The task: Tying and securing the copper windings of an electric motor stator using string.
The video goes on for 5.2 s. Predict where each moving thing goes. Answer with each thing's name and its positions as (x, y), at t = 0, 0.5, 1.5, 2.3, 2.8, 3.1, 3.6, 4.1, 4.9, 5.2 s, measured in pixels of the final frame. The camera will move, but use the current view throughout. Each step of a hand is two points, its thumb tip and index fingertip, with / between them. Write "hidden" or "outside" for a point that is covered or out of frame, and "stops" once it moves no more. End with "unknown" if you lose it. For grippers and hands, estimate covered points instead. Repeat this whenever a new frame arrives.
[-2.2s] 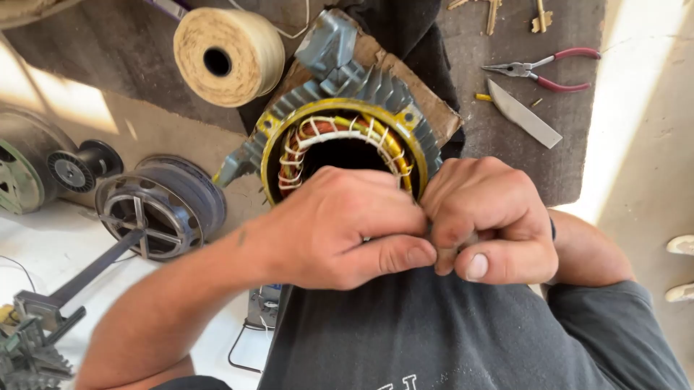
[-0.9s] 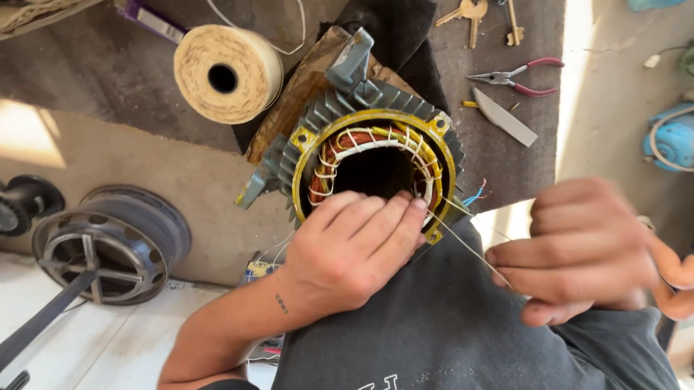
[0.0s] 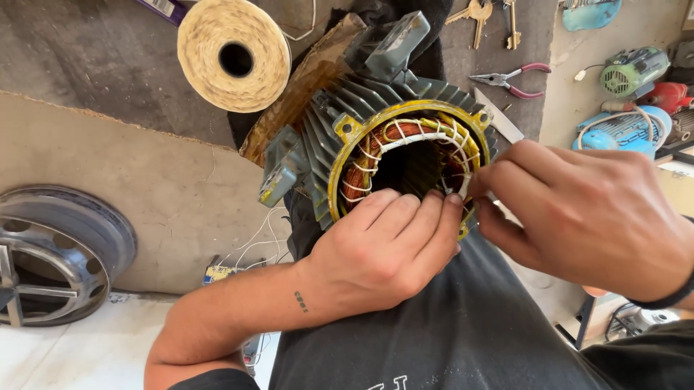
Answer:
grey finned motor stator with copper windings: (390, 146) (391, 153) (388, 149) (398, 140) (412, 145) (424, 128) stops
white lacing string: (468, 197) (458, 188) (448, 189) (481, 212) (504, 206) (524, 220) (537, 226) (560, 202) (558, 166) (525, 170)
left hand: (458, 230)/(454, 200) (464, 227)/(454, 204) (450, 224)/(450, 202) (470, 221)/(462, 190) (479, 240)/(471, 195) (508, 230)/(523, 198) (541, 223)/(471, 224) (544, 211)/(486, 194) (565, 170)/(492, 172) (565, 197)/(475, 194)
right hand: (486, 183)/(497, 187) (511, 163)/(517, 222) (483, 188)/(471, 189) (524, 304)/(489, 235) (537, 277)/(495, 265) (588, 262)/(509, 255) (590, 250)/(513, 256) (648, 243)/(540, 241) (644, 222)/(583, 231) (485, 210)/(468, 209)

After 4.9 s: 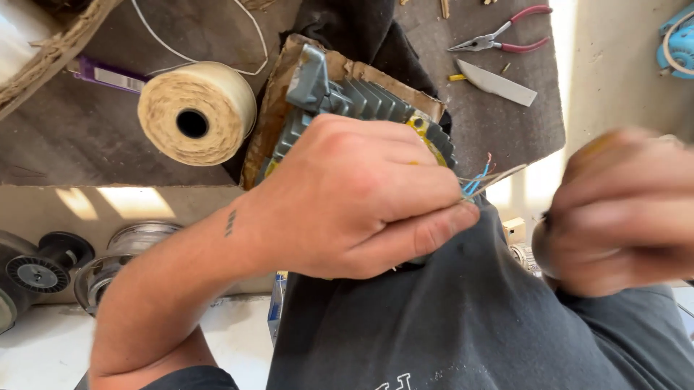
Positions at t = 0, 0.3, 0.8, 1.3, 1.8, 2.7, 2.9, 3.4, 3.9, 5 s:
grey finned motor stator with copper windings: (358, 152) (361, 163) (357, 171) (379, 158) (417, 150) (446, 150) (446, 163) (446, 168) (442, 161) (440, 167)
white lacing string: (497, 179) (457, 192) (413, 119) (421, 116) (430, 113) (404, 102) (415, 94) (431, 141) (424, 127) (416, 113)
left hand: (469, 207)/(406, 212) (462, 244)/(384, 243) (414, 195)/(378, 217) (465, 201)/(426, 191) (466, 172)/(416, 196) (416, 111)/(345, 107) (412, 143)/(419, 7) (445, 128)/(431, 121) (435, 180)/(404, 162) (411, 159)/(405, 174)
right hand: (617, 227)/(569, 230) (430, 236)/(433, 224) (408, 162)/(453, 168) (415, 177)/(444, 195) (433, 176)/(477, 171) (485, 149)/(496, 139) (492, 141)/(507, 139) (477, 143)/(510, 141) (478, 139)/(512, 138) (482, 142)/(519, 136)

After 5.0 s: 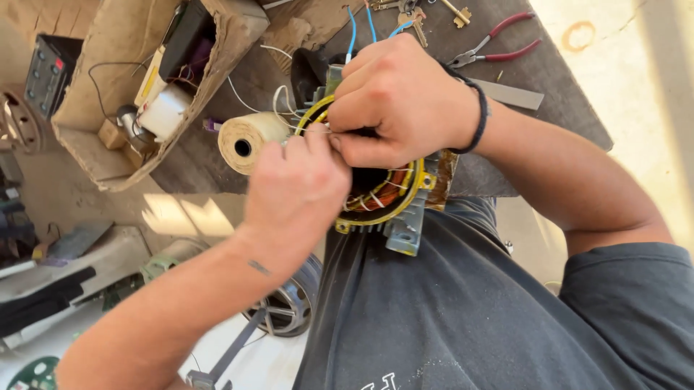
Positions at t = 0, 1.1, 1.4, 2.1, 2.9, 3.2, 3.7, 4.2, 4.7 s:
grey finned motor stator with copper windings: (369, 163) (364, 160) (360, 161) (362, 152) (366, 146) stops
white lacing string: (291, 117) (304, 141) (297, 160) (291, 168) (281, 179) (292, 177) (299, 182) (311, 176) (256, 157)
left hand: (316, 151)/(325, 165) (283, 155)/(285, 178) (313, 199)/(273, 195) (256, 166)/(248, 176) (238, 182)/(236, 179) (252, 169)/(245, 172) (263, 169)/(247, 167) (284, 177)/(281, 174) (310, 168)/(288, 172)
right hand: (329, 130)/(371, 125) (310, 122)/(350, 127) (300, 122)/(343, 128) (316, 108)/(335, 121) (304, 193)/(335, 184) (314, 184)/(358, 189) (319, 189)/(356, 194) (327, 181)/(367, 194) (235, 168)/(281, 173)

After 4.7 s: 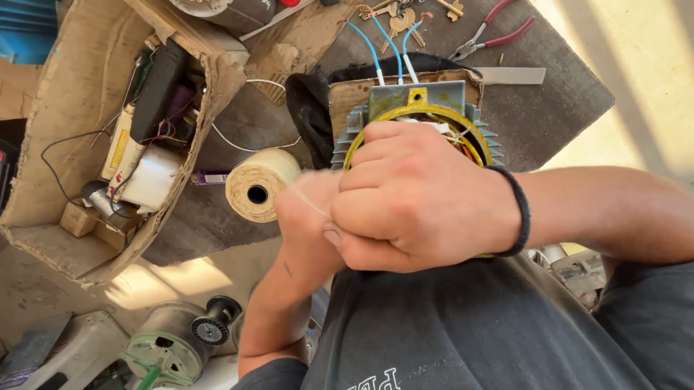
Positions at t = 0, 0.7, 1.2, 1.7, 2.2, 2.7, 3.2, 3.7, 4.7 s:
white lacing string: (312, 206) (317, 165) (314, 168) (334, 169) (367, 180) (394, 209) (389, 198) (372, 197) (379, 191)
left hand: (353, 200)/(335, 210) (340, 183)/(352, 179) (339, 188)/(350, 186) (336, 188)/(344, 195) (338, 172)/(342, 185) (344, 170)/(340, 192) (413, 234)/(421, 207) (392, 247)/(388, 253) (403, 245)/(363, 254)
right hand: (326, 229)/(374, 220) (368, 184)/(385, 181) (353, 184)/(388, 188) (376, 174)/(389, 181) (406, 247)/(443, 222) (442, 252)/(457, 237) (496, 262)/(436, 233) (429, 193)/(390, 186) (400, 208)/(401, 198)

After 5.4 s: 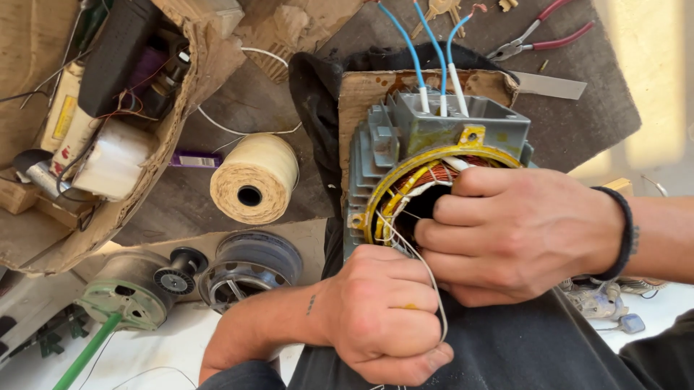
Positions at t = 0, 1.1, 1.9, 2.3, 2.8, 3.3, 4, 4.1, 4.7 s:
white lacing string: (414, 249) (325, 286) (363, 216) (362, 215) (376, 210) (369, 208) (376, 209) (378, 207) (370, 211)
left hand: (451, 349)/(394, 333) (397, 260)/(398, 231) (371, 247)/(381, 237) (371, 245)/(381, 237) (370, 244)/(380, 234) (374, 243)/(382, 236) (374, 246)/(380, 237) (373, 244)/(379, 236) (371, 239)/(376, 234)
right hand: (434, 286)/(453, 260) (402, 335)/(394, 287) (403, 255)/(415, 242) (393, 248)/(412, 237) (404, 260)/(399, 235) (385, 233)/(417, 230) (412, 248)/(442, 245) (416, 246)/(450, 244) (396, 277)/(396, 265)

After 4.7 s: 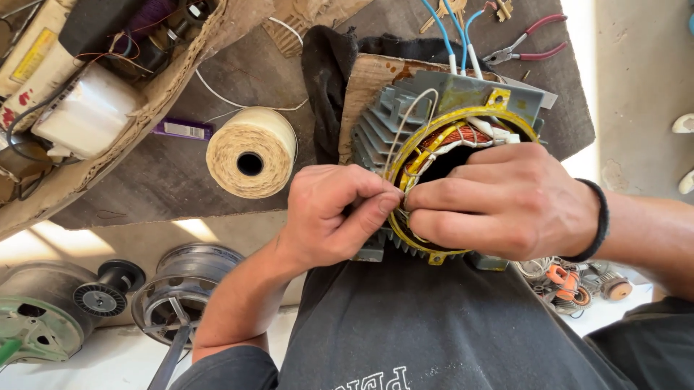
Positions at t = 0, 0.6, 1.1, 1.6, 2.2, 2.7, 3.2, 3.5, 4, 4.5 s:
white lacing string: (396, 165) (411, 204) (444, 224) (451, 221) (490, 246) (449, 266) (473, 239) (450, 221) stops
left hand: (392, 197)/(393, 196) (393, 200)/(391, 201) (400, 193)/(392, 200) (383, 188)/(388, 189) (426, 235)/(431, 248) (487, 235)/(480, 245) (557, 305)/(509, 304) (495, 298)/(446, 297) (521, 281)/(469, 286) (513, 286)/(466, 285)
right hand: (430, 221)/(420, 220) (444, 196)/(451, 203) (518, 286)/(494, 262) (482, 245)/(486, 228) (535, 268)/(518, 259) (513, 338)/(482, 296) (494, 261)/(454, 238) (491, 263)/(481, 238) (514, 258)/(536, 236) (509, 252)/(537, 234)

